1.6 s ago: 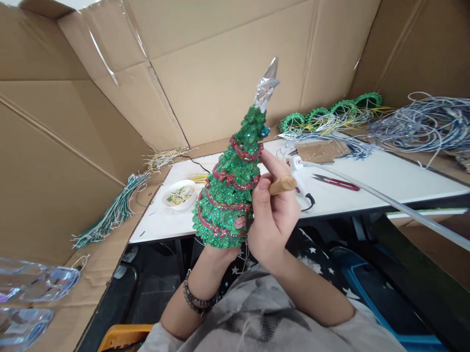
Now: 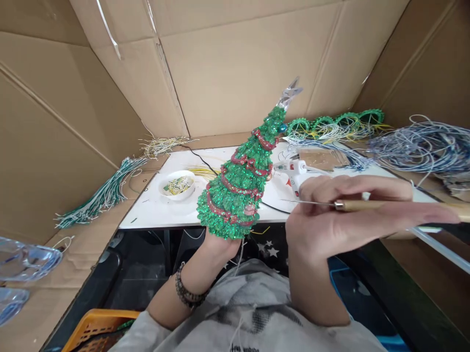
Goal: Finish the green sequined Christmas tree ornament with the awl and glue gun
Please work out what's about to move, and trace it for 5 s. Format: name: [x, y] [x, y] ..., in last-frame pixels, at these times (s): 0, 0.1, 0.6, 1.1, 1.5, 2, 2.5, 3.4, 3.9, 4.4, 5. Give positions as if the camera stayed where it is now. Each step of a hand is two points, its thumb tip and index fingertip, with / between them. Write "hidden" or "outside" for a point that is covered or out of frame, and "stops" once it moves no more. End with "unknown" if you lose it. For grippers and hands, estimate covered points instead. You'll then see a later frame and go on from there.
green sequined Christmas tree ornament: [243, 181] [243, 181] [239, 181] [243, 183] [245, 184] [244, 182] [248, 182] hidden hidden [255, 182] [227, 170]
wooden-handled awl: [367, 206] [355, 201] [333, 224] [348, 210] [351, 205] [357, 210] [362, 209] [389, 189] [407, 195] [369, 179] [322, 207]
right hand: [449, 203]/[338, 193] [433, 209]/[329, 185] [354, 251]/[291, 201] unknown

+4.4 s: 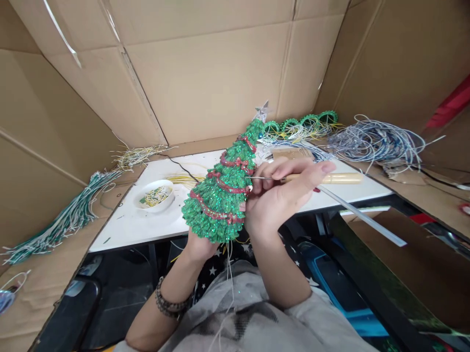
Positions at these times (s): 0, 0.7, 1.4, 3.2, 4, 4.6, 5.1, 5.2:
green sequined Christmas tree ornament: [226, 188] [199, 179] [202, 179] [200, 181] [203, 185] stops
wooden-handled awl: [308, 178] [267, 207] [258, 219] [262, 204] [264, 207] [262, 207] [260, 206] [258, 203]
left hand: [212, 206]/[219, 197] [196, 183]/[204, 168] [191, 188]/[203, 175] [201, 184]/[201, 171] [204, 185]/[209, 176] [210, 187]/[212, 177] [212, 187]/[214, 178] [211, 185]/[215, 181]
right hand: [333, 162]/[282, 185] [268, 192]/[235, 191] [249, 202]/[222, 202] [264, 187]/[238, 202] [264, 189]/[237, 209] [262, 190]/[236, 209] [261, 187]/[237, 208] [263, 185]/[240, 208]

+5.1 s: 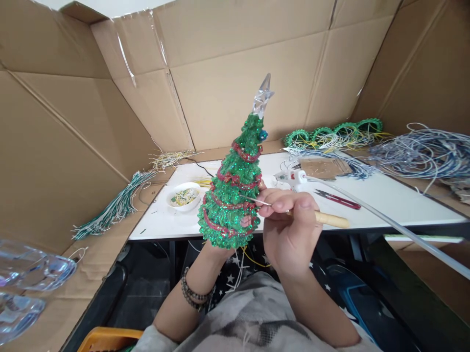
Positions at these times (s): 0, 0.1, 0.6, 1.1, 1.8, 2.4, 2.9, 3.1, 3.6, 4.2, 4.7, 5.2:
green sequined Christmas tree ornament: [236, 188] [236, 188] [236, 187] [237, 187] [231, 183] [226, 180] [225, 180] [226, 180] [226, 181] [225, 180] [226, 182] [222, 179]
wooden-handled awl: [301, 213] [298, 210] [303, 216] [298, 211] [294, 209] [274, 199] [270, 199] [273, 201] [268, 200] [263, 200] [268, 200] [274, 186]
left hand: [245, 190]/[247, 183] [244, 189]/[248, 185] [247, 194]/[251, 184] [245, 186]/[255, 187] [224, 188]/[233, 173] [213, 185]/[225, 174] [210, 182]/[223, 172] [218, 183]/[223, 169] [213, 182]/[225, 170] [206, 182]/[219, 173] [203, 179]/[223, 166] [212, 182]/[218, 173]
right hand: [302, 195]/[275, 213] [304, 193]/[278, 214] [303, 199]/[278, 215] [303, 194]/[280, 216] [322, 215]/[285, 200] [267, 204]/[261, 195] [268, 203]/[259, 194] [266, 207]/[265, 196] [266, 203]/[259, 195] [265, 204]/[256, 192] [266, 204]/[271, 203] [277, 194]/[267, 183]

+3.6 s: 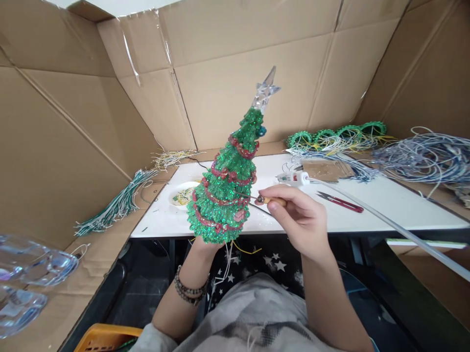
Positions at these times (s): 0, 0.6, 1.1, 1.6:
wooden-handled awl: [269, 200] [265, 201] [270, 200] [276, 187]
left hand: [215, 182]/[228, 170] [208, 182]/[221, 173] [205, 178]/[225, 165] [214, 181]/[220, 173]
right hand: [268, 204]/[261, 196] [266, 205]/[258, 192] [268, 205]/[272, 204] [278, 195]/[269, 183]

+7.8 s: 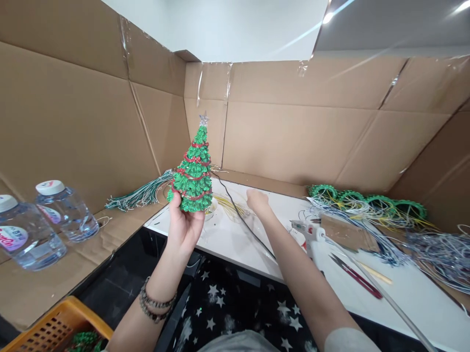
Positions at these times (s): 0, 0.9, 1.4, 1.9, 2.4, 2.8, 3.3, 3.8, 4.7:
green sequined Christmas tree ornament: [195, 174] [244, 198] [257, 206] [254, 206] [259, 208] [264, 213] [266, 217] [272, 222] [290, 210]
yellow and white wire lead: hidden hidden [314, 288] [318, 291] [322, 315] [332, 301] [299, 285] [305, 252] [299, 216]
left hand: [174, 186]/[179, 177] [227, 207]/[228, 197] [243, 215]/[247, 217] [240, 216]/[241, 204] [245, 220]/[247, 215] [251, 226]/[252, 218] [254, 226]/[255, 221] [250, 221]/[257, 219] [259, 226]/[251, 224]

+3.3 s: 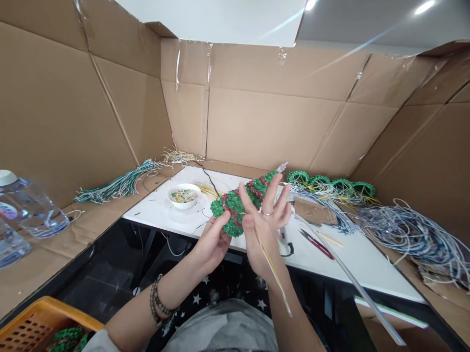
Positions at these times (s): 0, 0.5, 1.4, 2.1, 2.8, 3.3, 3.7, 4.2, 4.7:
green sequined Christmas tree ornament: [242, 200] [248, 205] [264, 193] [276, 198] [259, 198] [254, 201] [251, 201] [245, 202] [242, 203]
yellow and white wire lead: [264, 252] [275, 228] [271, 198] hidden hidden hidden hidden hidden hidden
left hand: [231, 209]/[233, 205] [228, 205]/[235, 203] [235, 208]/[229, 208] [200, 194]/[198, 184] [223, 211]/[232, 212] [232, 215]/[234, 203] [229, 209]/[234, 196] [230, 212]/[228, 196] [231, 212]/[232, 200]
right hand: [242, 216]/[241, 185] [262, 203]/[271, 188] [281, 189]/[281, 180] [301, 195]/[299, 180] [275, 196]/[276, 181] [269, 199]/[267, 183] [263, 203]/[273, 179] [250, 220]/[239, 222] [249, 221]/[244, 216]

